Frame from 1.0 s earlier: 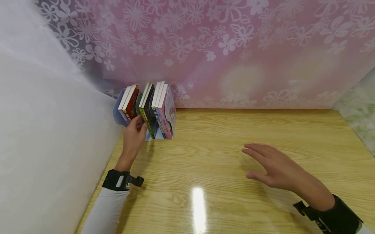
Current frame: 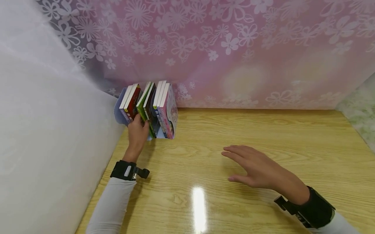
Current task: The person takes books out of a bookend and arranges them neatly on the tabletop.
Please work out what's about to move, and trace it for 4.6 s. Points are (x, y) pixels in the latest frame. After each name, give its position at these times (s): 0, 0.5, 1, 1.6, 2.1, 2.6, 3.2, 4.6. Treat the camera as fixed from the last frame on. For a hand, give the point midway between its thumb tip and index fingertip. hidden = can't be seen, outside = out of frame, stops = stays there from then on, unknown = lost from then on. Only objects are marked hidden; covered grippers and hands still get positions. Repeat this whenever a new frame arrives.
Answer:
green and yellow book: (146, 110) (144, 113) (141, 118) (139, 122) (136, 128) (138, 137) (149, 142) (174, 154)
left hand: (149, 117) (147, 119) (142, 123) (138, 125) (134, 132) (132, 140) (142, 145) (165, 156)
right hand: (228, 166) (224, 164) (220, 162) (216, 160) (213, 160) (209, 159) (206, 158) (193, 155)

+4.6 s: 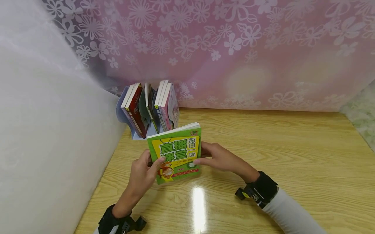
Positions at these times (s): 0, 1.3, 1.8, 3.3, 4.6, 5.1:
green and yellow book: (175, 154) (184, 146) (193, 129) (196, 126) (192, 130) (192, 131)
left hand: (167, 155) (172, 145) (161, 135) (153, 117) (155, 114) (156, 114)
right hand: (194, 155) (203, 143) (210, 128) (209, 125) (205, 131) (207, 133)

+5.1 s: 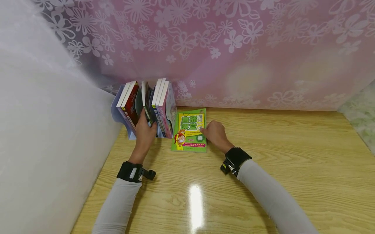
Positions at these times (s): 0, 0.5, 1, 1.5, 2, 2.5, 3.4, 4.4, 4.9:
dark red Sherlock Holmes book: (149, 107) (149, 107) (147, 109) (149, 109) (149, 111) (148, 117) (142, 124) (145, 135) (158, 145)
left hand: (153, 113) (153, 115) (152, 116) (154, 118) (151, 120) (148, 122) (139, 132) (141, 145) (152, 152)
right hand: (206, 133) (205, 133) (206, 134) (207, 133) (208, 132) (204, 136) (197, 143) (192, 147) (190, 147)

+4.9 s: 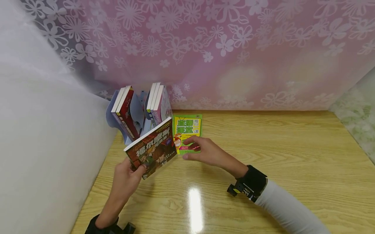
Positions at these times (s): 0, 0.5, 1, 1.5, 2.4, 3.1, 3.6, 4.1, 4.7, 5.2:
dark red Sherlock Holmes book: (152, 148) (161, 155) (168, 160) (170, 162) (185, 152) (213, 138) (225, 135) (227, 134) (223, 132) (221, 134)
left hand: (148, 156) (156, 162) (160, 165) (160, 169) (168, 152) (163, 138) (156, 130) (151, 124) (152, 120) (154, 118)
right hand: (186, 150) (183, 151) (180, 156) (183, 160) (199, 152) (233, 145) (241, 139) (237, 134) (235, 133) (233, 136)

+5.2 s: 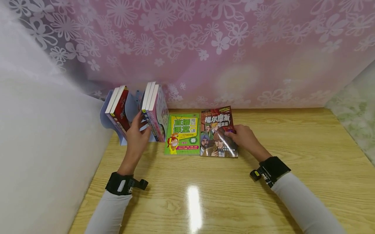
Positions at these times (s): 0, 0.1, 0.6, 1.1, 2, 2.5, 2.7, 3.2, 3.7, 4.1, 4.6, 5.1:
blue Wimpy Kid book: (149, 112) (149, 112) (149, 112) (148, 112) (146, 113) (147, 113) (147, 113) (146, 115) (143, 117) (142, 119) (142, 123) (140, 126)
left hand: (150, 118) (150, 118) (151, 117) (151, 118) (152, 117) (152, 118) (152, 118) (152, 120) (149, 122) (149, 123) (147, 126) (144, 129)

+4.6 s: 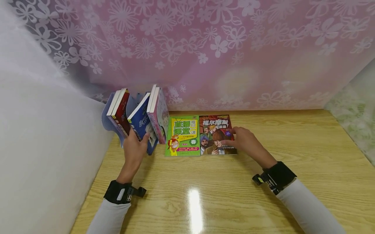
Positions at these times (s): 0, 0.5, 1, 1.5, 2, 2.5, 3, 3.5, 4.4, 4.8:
blue Wimpy Kid book: (143, 124) (141, 127) (141, 132) (138, 137) (136, 139) (137, 142) (143, 145) (151, 147) (164, 152) (170, 155)
left hand: (147, 128) (145, 131) (143, 135) (141, 140) (139, 144) (137, 147) (142, 150) (149, 153) (159, 157) (165, 160)
right hand: (228, 139) (223, 138) (220, 139) (215, 142) (212, 141) (209, 142) (204, 143) (198, 144) (187, 148) (185, 150)

